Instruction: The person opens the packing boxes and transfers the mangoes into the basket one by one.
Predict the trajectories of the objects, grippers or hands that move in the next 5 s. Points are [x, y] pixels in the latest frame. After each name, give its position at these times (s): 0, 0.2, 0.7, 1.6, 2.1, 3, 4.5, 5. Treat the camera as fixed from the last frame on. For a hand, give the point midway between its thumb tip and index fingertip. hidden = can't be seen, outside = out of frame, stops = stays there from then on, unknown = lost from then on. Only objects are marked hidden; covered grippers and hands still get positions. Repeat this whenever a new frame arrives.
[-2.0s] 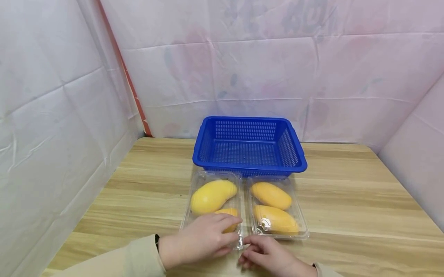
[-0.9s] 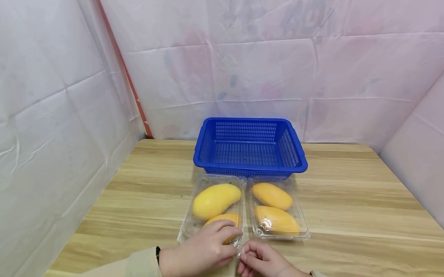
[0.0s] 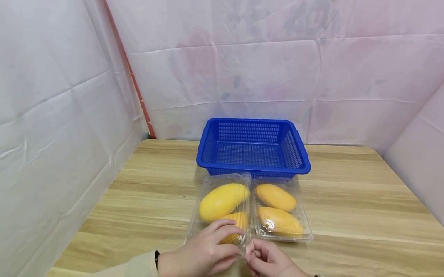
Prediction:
left hand: [245, 260] [246, 257] [246, 254] [241, 248] [240, 249] [236, 250] [236, 248] [235, 187]
right hand: [255, 264] [255, 260] [252, 257] [243, 253] stops

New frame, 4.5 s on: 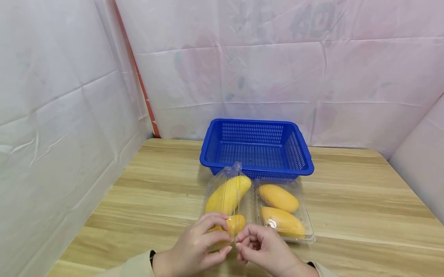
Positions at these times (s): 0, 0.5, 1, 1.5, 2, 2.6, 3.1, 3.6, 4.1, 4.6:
left hand: [237, 246] [237, 186] [241, 175] stops
right hand: [244, 252] [244, 254] [247, 248] [252, 176] [245, 172] stops

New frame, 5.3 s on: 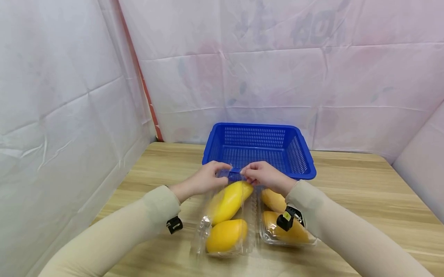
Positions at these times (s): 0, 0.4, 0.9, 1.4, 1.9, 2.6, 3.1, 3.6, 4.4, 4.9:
clear plastic clamshell box: [225, 215] [223, 215] [218, 216] [213, 218] [209, 218] [208, 216] [208, 215] [209, 216] [213, 218] [213, 218]
left hand: [236, 175] [223, 170] [209, 167] [197, 165] [183, 170] [173, 180] [174, 182] [175, 185] [196, 180] [243, 201]
right hand: [250, 175] [258, 178] [257, 181] [263, 185] [266, 190] [265, 191] [266, 189] [292, 186] [303, 206] [302, 205]

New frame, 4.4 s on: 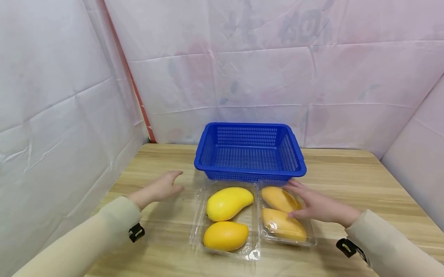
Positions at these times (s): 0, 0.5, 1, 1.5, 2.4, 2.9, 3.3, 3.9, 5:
curved bright yellow mango: [229, 203] [229, 203] [231, 202] [231, 201] [233, 200] [232, 202] [232, 201] [233, 200] [233, 190]
left hand: [189, 180] [235, 199] [240, 205] [242, 206] [240, 203] [241, 205] [241, 205] [241, 204] [238, 193]

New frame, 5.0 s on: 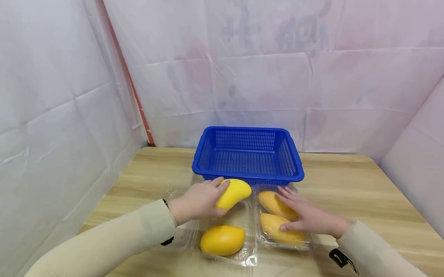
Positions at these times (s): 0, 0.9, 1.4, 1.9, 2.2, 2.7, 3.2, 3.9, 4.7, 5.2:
curved bright yellow mango: [228, 195] [230, 190] [231, 187] [231, 185] [232, 183] [235, 180] [233, 177] [233, 172] [231, 166] [230, 164]
left hand: [235, 198] [235, 193] [236, 190] [237, 188] [238, 186] [240, 184] [239, 180] [239, 173] [236, 167] [237, 164]

